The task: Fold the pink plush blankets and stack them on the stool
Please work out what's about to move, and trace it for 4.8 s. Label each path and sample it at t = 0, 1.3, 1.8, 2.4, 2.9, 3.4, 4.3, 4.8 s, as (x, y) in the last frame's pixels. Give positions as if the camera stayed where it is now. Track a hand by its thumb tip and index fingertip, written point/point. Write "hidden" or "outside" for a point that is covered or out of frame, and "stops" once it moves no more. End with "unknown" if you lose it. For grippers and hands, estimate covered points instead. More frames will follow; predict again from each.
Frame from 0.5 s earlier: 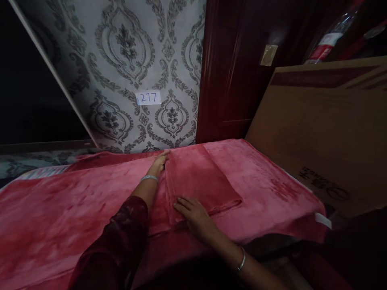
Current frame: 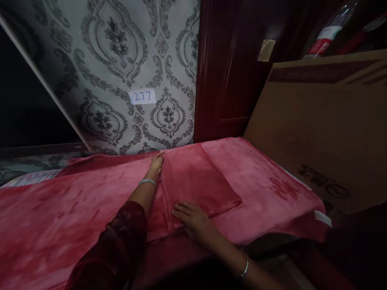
pink plush blanket: (124, 191) (122, 190) (117, 197) (119, 201) (128, 206) (126, 208) (125, 205) (123, 206)
right hand: (182, 222)/(170, 214) (178, 220)/(173, 202) (178, 237)/(170, 212) (188, 221)/(182, 211) (221, 212)/(215, 203) (218, 207)/(210, 200) (216, 204)/(210, 198) (216, 201)/(210, 198)

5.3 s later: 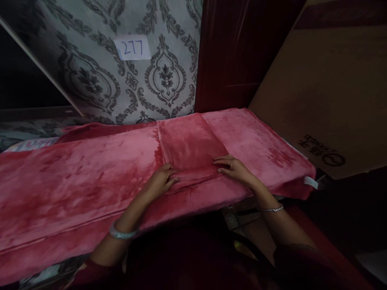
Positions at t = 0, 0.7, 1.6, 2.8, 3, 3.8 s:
pink plush blanket: (124, 168) (125, 166) (121, 173) (126, 155) (129, 153) (136, 161)
left hand: (177, 177)/(179, 177) (169, 180)/(174, 183) (166, 190)/(176, 184) (162, 129)/(161, 123) (166, 127)/(163, 120) (189, 174)/(188, 155)
right hand: (217, 169)/(211, 164) (220, 168)/(215, 169) (210, 172)/(204, 164) (178, 191)/(167, 182) (179, 191)/(168, 181) (206, 166)/(207, 151)

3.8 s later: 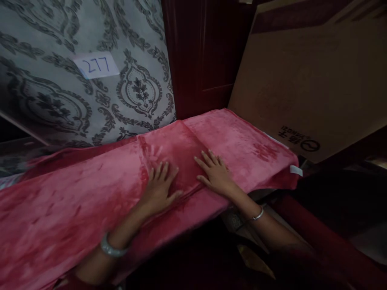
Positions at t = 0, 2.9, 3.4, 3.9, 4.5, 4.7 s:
pink plush blanket: (118, 187) (131, 194) (131, 193) (132, 192) (132, 195) (128, 198)
left hand: (179, 188)/(175, 168) outside unknown
right hand: (196, 176)/(194, 159) (146, 164)/(145, 154) (144, 164)/(143, 154) (144, 164)/(142, 155) (100, 164)/(101, 167) (90, 165)/(94, 166)

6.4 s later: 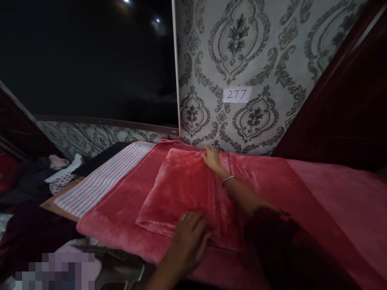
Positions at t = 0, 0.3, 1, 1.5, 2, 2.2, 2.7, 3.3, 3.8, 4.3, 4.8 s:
left hand: (202, 226)/(208, 217) (194, 219)/(194, 197) (182, 214)/(185, 202) (174, 220)/(172, 202) (175, 216)/(171, 201) (175, 216)/(172, 201) (177, 216)/(171, 200) (189, 191)/(191, 186) (212, 168)/(207, 170) (210, 156)/(206, 154) (210, 158)/(211, 157)
right hand: (201, 154)/(202, 146) (184, 165)/(184, 156) (173, 173)/(170, 163) (168, 171)/(167, 162) (184, 174)/(182, 164) (198, 190)/(196, 175) (198, 219)/(195, 196) (214, 244)/(205, 218) (213, 243)/(204, 220) (214, 243)/(204, 224) (215, 243)/(205, 224)

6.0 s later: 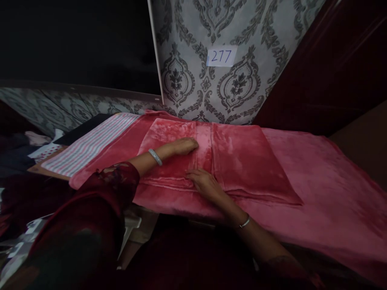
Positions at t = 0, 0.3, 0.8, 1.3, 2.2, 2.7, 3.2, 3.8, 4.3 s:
left hand: (191, 149)/(194, 153) (192, 149)/(195, 154) (192, 151)/(199, 144) (193, 172)/(192, 158) (194, 176)/(195, 162) (194, 175)/(196, 162) (194, 175)/(196, 162) (193, 175)/(195, 162) (189, 173)/(194, 165)
right hand: (194, 179)/(183, 179) (195, 179)/(186, 179) (196, 183)/(185, 182) (193, 148)/(186, 138) (225, 157)/(219, 152) (226, 179)/(225, 175) (223, 183)/(220, 180) (214, 169)/(217, 155) (207, 178)/(208, 163)

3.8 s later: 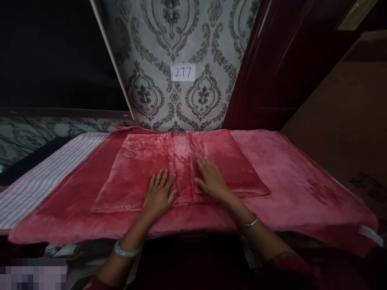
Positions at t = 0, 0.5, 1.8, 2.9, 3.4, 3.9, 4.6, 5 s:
pink plush blanket: (183, 167) (183, 167) (178, 173) (175, 169) (184, 173) (186, 170) (167, 168) (168, 167)
left hand: (175, 190)/(175, 176) (169, 189)/(174, 180) (103, 194)/(97, 184) (103, 204)/(96, 194) (129, 186)/(126, 173) (128, 190)/(127, 176) (129, 193)/(127, 176) (132, 196)/(129, 179)
right hand: (194, 180)/(195, 165) (188, 190)/(189, 174) (141, 217)/(131, 191) (144, 182)/(141, 166) (166, 144)/(165, 136) (167, 141)/(165, 138) (127, 141)/(134, 144) (132, 144)/(134, 147)

